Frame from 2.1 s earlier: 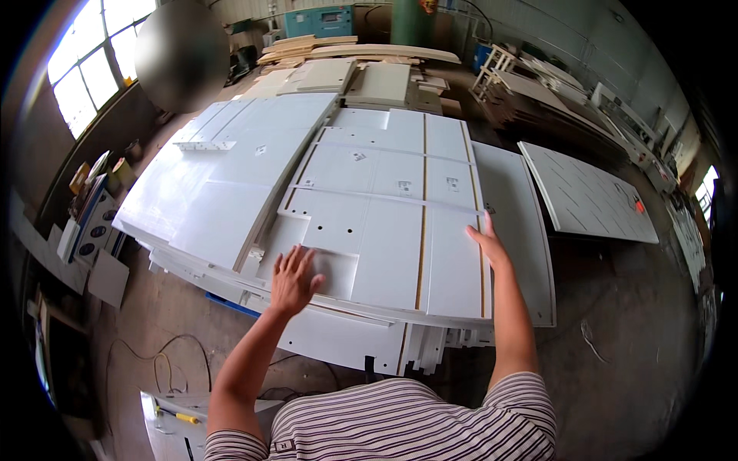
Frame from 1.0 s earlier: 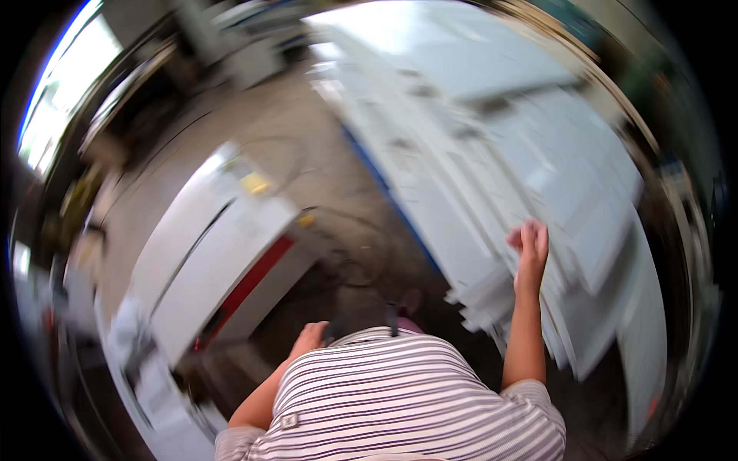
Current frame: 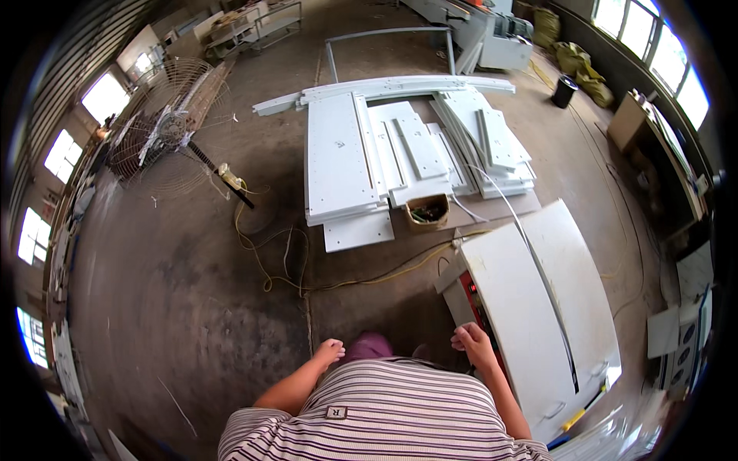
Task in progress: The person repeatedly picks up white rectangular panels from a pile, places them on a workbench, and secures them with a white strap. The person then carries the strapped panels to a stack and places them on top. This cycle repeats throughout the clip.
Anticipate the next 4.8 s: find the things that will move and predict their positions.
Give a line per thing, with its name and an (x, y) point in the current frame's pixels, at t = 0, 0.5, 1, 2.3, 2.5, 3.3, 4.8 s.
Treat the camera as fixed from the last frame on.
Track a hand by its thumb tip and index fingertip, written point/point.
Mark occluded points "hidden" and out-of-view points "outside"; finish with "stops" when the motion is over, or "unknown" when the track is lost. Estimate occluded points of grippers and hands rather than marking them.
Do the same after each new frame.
long white grooved panel: (340, 150) (340, 150) (340, 150) (420, 197) (487, 225) (533, 327) (584, 333)
left hand: (341, 343)/(342, 344) (308, 250)/(310, 253) (318, 226)/(318, 228) (343, 229)/(353, 241) (400, 221)/(407, 235) (462, 287)/(458, 293) (324, 243)/(326, 246)
right hand: (461, 330)/(458, 334) (440, 283)/(439, 288) (434, 274)/(433, 280) (468, 210)/(463, 226) (522, 267)/(507, 277) (528, 372)/(540, 375) (413, 238)/(416, 236)

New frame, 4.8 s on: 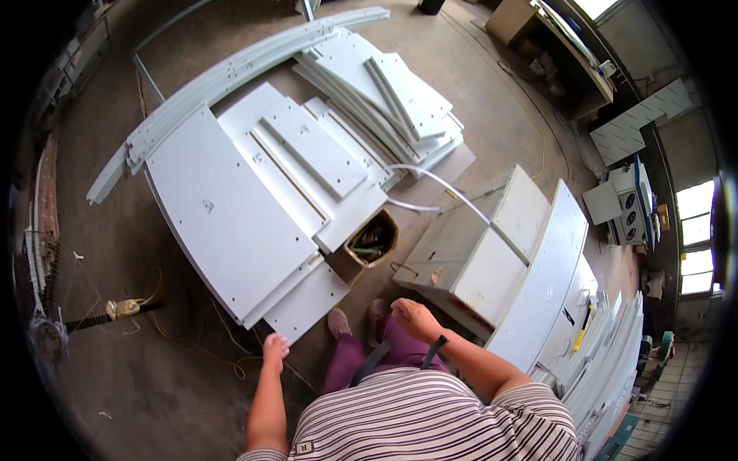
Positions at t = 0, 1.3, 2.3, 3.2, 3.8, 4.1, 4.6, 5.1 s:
small narrow white panel: (406, 98) (409, 76) (350, 111) (388, 63) (388, 63) hidden hidden hidden
short plain white panel: (367, 81) (367, 81) (382, 89) (369, 94) (364, 147) (316, 157) (303, 150) (297, 143)
medium white grooved panel: hidden hidden hidden (456, 47) (456, 47) (456, 47) (401, 85) (424, 69)
left hand: (278, 336)/(280, 335) (347, 258)/(350, 263) (323, 199)/(313, 200) (343, 214)/(344, 217) (317, 178)/(317, 195) (278, 206)/(287, 215) (316, 219)/(304, 214) (361, 166)/(356, 173)
right hand: (397, 314)/(397, 308) (427, 132)/(427, 134) (418, 143)/(424, 147) (381, 137)/(377, 139) (399, 215)/(393, 212) (379, 216)/(372, 217) (408, 167)/(412, 174) (423, 180)/(403, 184)

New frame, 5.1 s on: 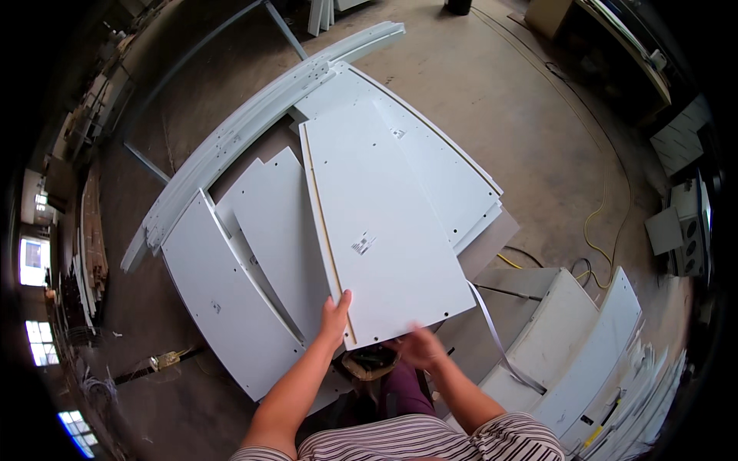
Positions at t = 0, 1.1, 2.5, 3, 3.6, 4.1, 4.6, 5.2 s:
long white grooved panel: (590, 357) (590, 357) (631, 357) (627, 335) stops
medium white grooved panel: (378, 225) outside (556, 436) (554, 419) (559, 432) stops
white plastic strap: (490, 326) (490, 326) (490, 326) (490, 326) (507, 366) (587, 412) (598, 390) (586, 393)
left hand: (348, 292)/(349, 291) outside/(397, 449) outside (515, 399)/(502, 395) (553, 372)/(553, 356) outside unknown
right hand: (417, 322)/(399, 315) outside outside outside outside (613, 434)/(615, 432) (601, 423)/(603, 418) outside/(548, 460)

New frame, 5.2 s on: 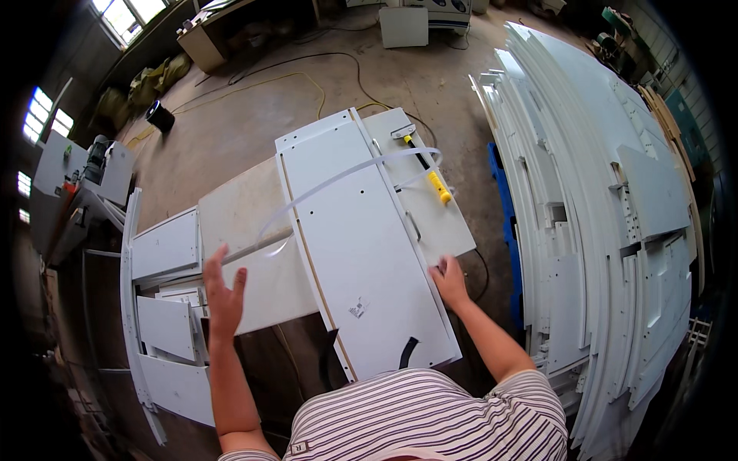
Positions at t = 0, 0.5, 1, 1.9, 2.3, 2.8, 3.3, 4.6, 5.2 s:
medium white grooved panel: (357, 242) (364, 247) (370, 247) (364, 231) (366, 237) (352, 204) (336, 184) stops
white plastic strap: (340, 175) (340, 175) (340, 175) (355, 183) (348, 190) (328, 150) (318, 139) stops
white plastic strap: hidden hidden hidden hidden hidden (269, 241) (269, 241) (259, 191) (305, 215)
left hand: (245, 271)/(229, 252) (341, 379)/(338, 370) (331, 399)/(329, 391) (330, 392)/(330, 385) (328, 390)/(327, 383) (332, 362)/(331, 357) (286, 291)/(292, 292) (152, 226)/(160, 224) (267, 210)/(262, 196)
right hand: (428, 271)/(441, 260) (440, 312)/(451, 315) (450, 332)/(448, 333) (438, 332)/(431, 331) (434, 340)/(427, 339) (406, 294)/(404, 293) (397, 275)/(398, 294) (385, 162)/(388, 165) (324, 210)/(319, 196)

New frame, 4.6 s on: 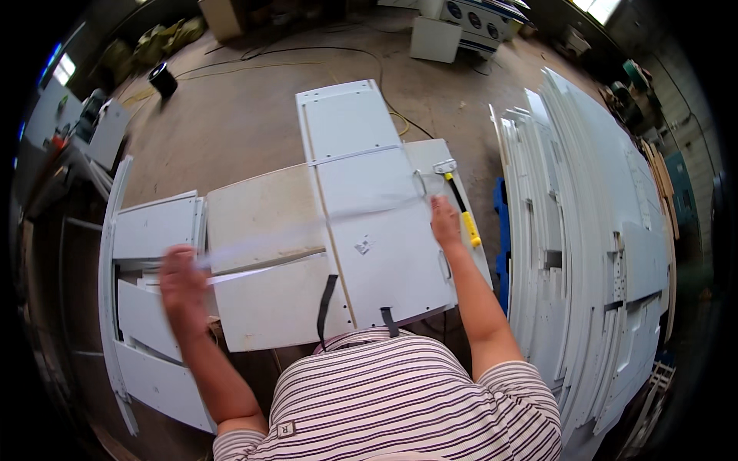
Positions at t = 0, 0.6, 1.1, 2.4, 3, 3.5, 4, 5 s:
white plastic strap: (317, 221) (381, 266) (380, 224) (365, 214) (366, 230) stops
left hand: (185, 257)/(195, 253) (351, 262)/(347, 245) (207, 259)/(194, 237) (298, 259)/(296, 242) (348, 293)/(342, 283) (341, 297)/(332, 287) (332, 301)/(319, 295) (330, 307)/(330, 309)
right hand: (434, 203)/(436, 206) (394, 259)/(393, 245) (474, 202)/(473, 208) (437, 264)/(443, 257) (433, 290)/(439, 289) (428, 288)/(438, 284) (430, 285)/(439, 286) (434, 286)/(428, 297)

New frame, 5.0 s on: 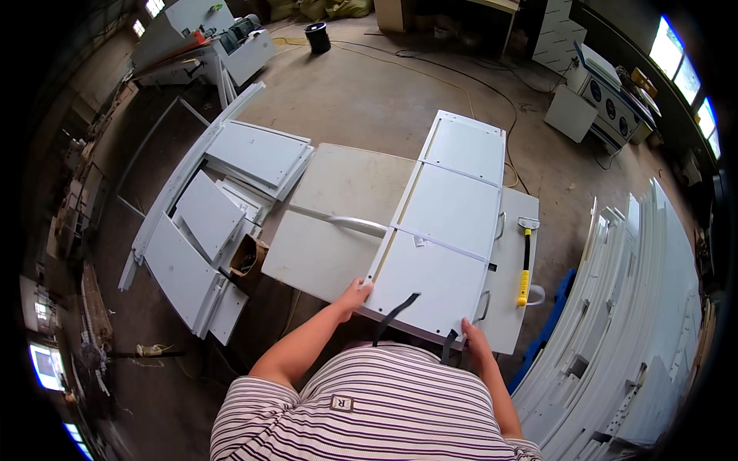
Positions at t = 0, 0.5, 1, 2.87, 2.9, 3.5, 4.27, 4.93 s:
medium white grooved panel: (446, 219) (381, 236) (348, 258) hidden hidden hidden hidden hidden
white plastic strap: (460, 173) (419, 201) (377, 217) hidden hidden hidden hidden hidden
white plastic strap: (441, 244) (364, 265) (314, 298) hidden hidden hidden hidden hidden
left hand: (369, 285)/(367, 288) (282, 280)/(287, 285) (229, 332)/(227, 329) outside outside outside (429, 448)/(436, 433) unknown
right hand: (465, 319)/(454, 327) (370, 334)/(374, 350) (407, 245)/(398, 248) unknown

